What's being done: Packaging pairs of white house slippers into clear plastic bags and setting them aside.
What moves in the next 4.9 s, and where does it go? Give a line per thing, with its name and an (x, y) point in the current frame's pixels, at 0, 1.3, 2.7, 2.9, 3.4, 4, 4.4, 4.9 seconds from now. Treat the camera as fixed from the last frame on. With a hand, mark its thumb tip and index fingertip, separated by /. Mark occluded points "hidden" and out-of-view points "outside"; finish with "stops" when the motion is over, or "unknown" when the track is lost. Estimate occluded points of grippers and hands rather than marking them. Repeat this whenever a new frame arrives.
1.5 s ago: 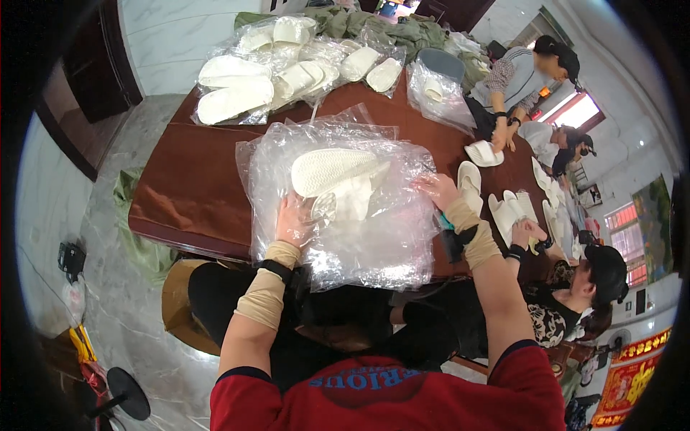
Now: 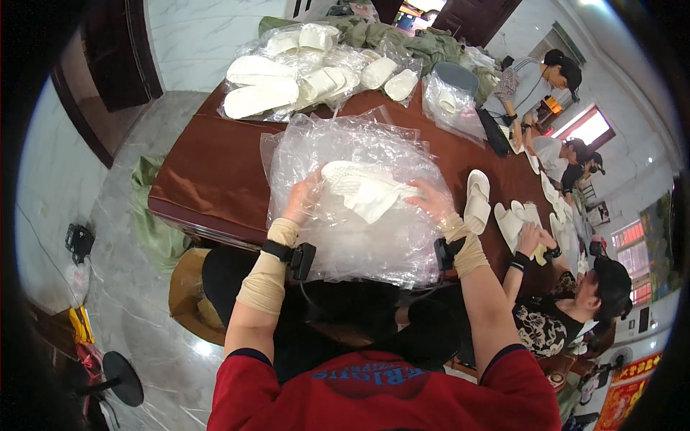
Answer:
pair of white slippers: (369, 187) (357, 194) (444, 155) stops
stack of clear plastic bags: (354, 205) (354, 205) (363, 197) (366, 195) (354, 199) (351, 201) (356, 197) (464, 132)
left hand: (323, 188)/(322, 171) (317, 210)/(312, 183) (294, 199)/(273, 176) (287, 198)/(262, 177) (294, 209)/(268, 182) (298, 212)/(271, 183) (295, 211)/(268, 183) (307, 192)/(305, 174)
right hand: (407, 202)/(410, 185) (383, 211)/(393, 206) (423, 211)/(428, 211) (437, 211)/(435, 210) (404, 210)/(404, 216) (411, 207)/(407, 211) (402, 217)/(399, 214) (507, 157)/(503, 150)

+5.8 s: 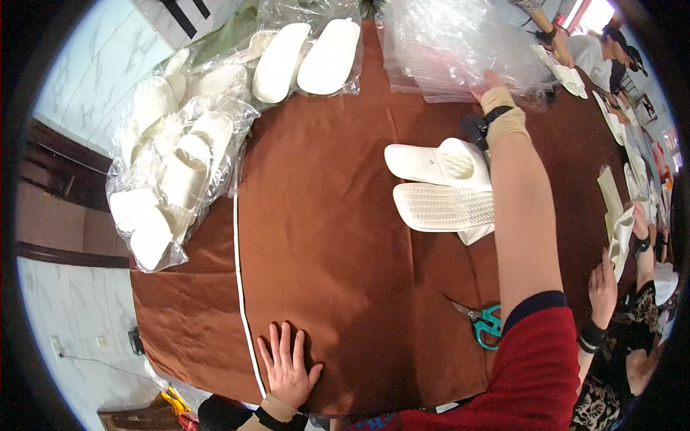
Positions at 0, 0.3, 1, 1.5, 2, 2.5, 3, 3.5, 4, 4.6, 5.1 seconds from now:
pair of white slippers: hidden hidden (123, 265) outside outside outside outside outside outside outside outside
clear plastic bag: hidden hidden (166, 219) (242, 362) (281, 315) (329, 330) (307, 358) (310, 337) (308, 345) (315, 358) (321, 371)
left hand: (317, 369)/(298, 334) (328, 361)/(305, 328) (146, 250)/(134, 237) (146, 288)/(147, 252) (278, 361)/(252, 343) (245, 334)/(233, 318) (250, 343)/(240, 326) (255, 345)/(243, 330) (256, 344)/(244, 330) stops
right hand: (487, 56)/(481, 64) (522, 70)/(507, 88) (550, 293)/(538, 285) (385, 370)/(380, 360) (379, 292)/(389, 269) (472, 317)/(475, 313) (435, 307)/(437, 298) (360, 335)/(360, 313) (349, 346)/(348, 329) (349, 368)/(343, 356) (385, 369)/(371, 348)

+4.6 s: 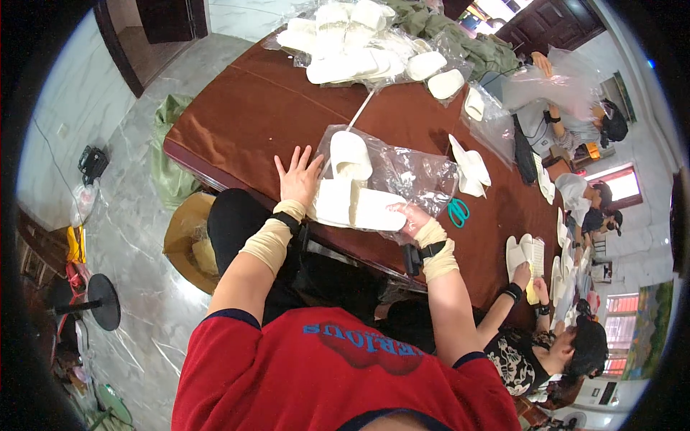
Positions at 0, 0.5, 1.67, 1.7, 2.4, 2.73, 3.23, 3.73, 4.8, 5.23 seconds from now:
pair of white slippers: (354, 189) (358, 195) (353, 199) (355, 199) (366, 206) (379, 216) (440, 174) (417, 225) (485, 175) (483, 178)
clear plastic bag: (383, 181) (382, 189) (378, 191) (379, 191) (385, 193) (382, 198) (374, 193) stops
left hand: (317, 169)/(319, 155) (319, 172)/(321, 157) (320, 171)/(322, 156) (318, 172)/(321, 156) (322, 173)/(324, 156) (321, 171)/(324, 154) (318, 172)/(320, 155) (323, 175)/(322, 157) (329, 179)/(326, 159) (333, 181)/(330, 160)
right hand: (387, 206)/(377, 204) (404, 219)/(392, 212) (362, 192)/(362, 188) (358, 190)/(360, 187) (387, 224)/(396, 191) (398, 237)/(416, 206) (445, 217)/(480, 199) (434, 244)/(446, 229) (460, 161)/(461, 157) (349, 78)/(345, 71)

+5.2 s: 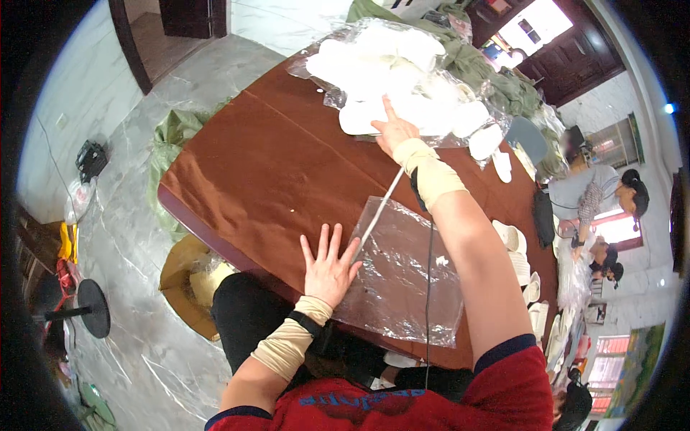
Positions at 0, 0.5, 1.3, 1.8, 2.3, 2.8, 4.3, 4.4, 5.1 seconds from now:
pair of white slippers: (379, 116) (439, 151) (415, 257) (396, 260) (409, 269) (418, 270) (410, 271) (459, 294) (459, 268)
clear plastic bag: (384, 119) (443, 135) (416, 243) (419, 271) (426, 279) (454, 313) (475, 327) (475, 327) (420, 285)
left hand: (363, 263)/(361, 238) (359, 258)/(357, 236) (351, 252)/(350, 231) (345, 251)/(346, 229) (344, 253)/(349, 229) (363, 231)/(370, 219) (354, 255)/(355, 232) (352, 254)/(353, 230) (361, 189)/(362, 193)
right hand: (392, 130)/(386, 120) (479, 109)/(476, 105) (463, 297)/(462, 291) (418, 293)/(426, 276) (446, 296)/(443, 282) (458, 298)/(452, 285) (421, 305)/(436, 303) (457, 313)/(464, 316) (462, 288)/(467, 289)

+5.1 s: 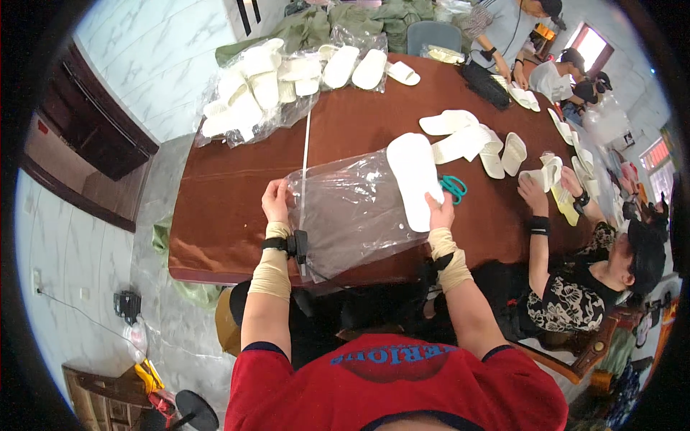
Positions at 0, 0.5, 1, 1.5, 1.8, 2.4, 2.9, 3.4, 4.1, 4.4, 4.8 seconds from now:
pair of white slippers: (415, 180) (405, 179) (404, 179) (375, 180) (404, 184) (451, 127) stops
pair of white slippers: hidden hidden hidden hidden (305, 75) (305, 75) (311, 88) (337, 112) (368, 161) (357, 205) (357, 205)
clear plastic bag: hidden hidden hidden hidden (305, 81) (305, 81) (316, 94) (350, 120) (358, 144) (359, 205) (367, 205)
left hand: (288, 181)/(292, 183) (298, 183)/(293, 172) (337, 276)/(335, 261) (329, 239)/(323, 217) (330, 237)/(324, 213) (335, 240)/(327, 217) (334, 240)/(326, 217) (336, 237)/(328, 215) (333, 235)/(326, 212) (331, 238)/(320, 221) (332, 236)/(321, 218)
right hand: (428, 194)/(438, 192) (416, 200)/(424, 199) (416, 196)/(420, 196) (395, 204)/(406, 198) (421, 195)/(432, 192) (325, 133)/(317, 122) (368, 101)/(367, 102) (373, 137)/(376, 129) (395, 52)/(394, 59) (439, 142)/(439, 150) (442, 200)/(438, 202)

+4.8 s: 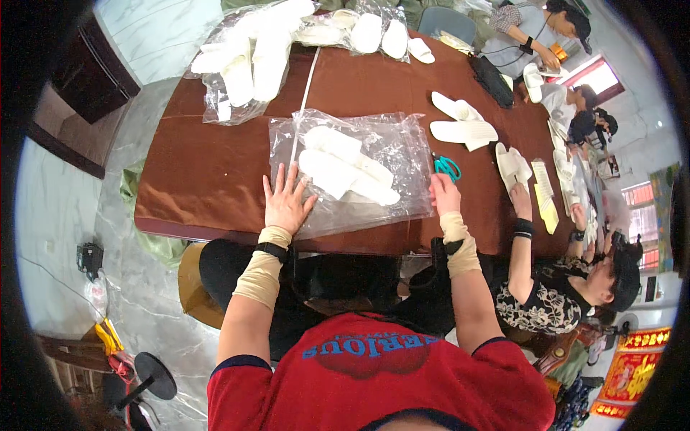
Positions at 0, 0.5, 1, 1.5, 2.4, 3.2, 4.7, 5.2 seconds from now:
pair of white slippers: (345, 167) (345, 167) (345, 167) (348, 164) (349, 161) (354, 174) (366, 184) (366, 184)
clear plastic bag: (358, 169) (358, 167) (359, 167) (359, 163) (358, 155) (344, 167) stops
left hand: (315, 197)/(306, 176) (314, 197)/(306, 177) (314, 196)/(303, 180) (315, 196)/(305, 178) (317, 194)/(300, 172) (283, 201)/(284, 179) (296, 179)/(286, 158) (311, 206)/(326, 186)
right hand: (435, 178)/(430, 180) (423, 183)/(416, 177) (437, 171)/(427, 172) (398, 187)/(392, 167) (384, 174)/(384, 163) (392, 181)/(388, 156) (412, 178)/(417, 166) (436, 185)/(437, 172)

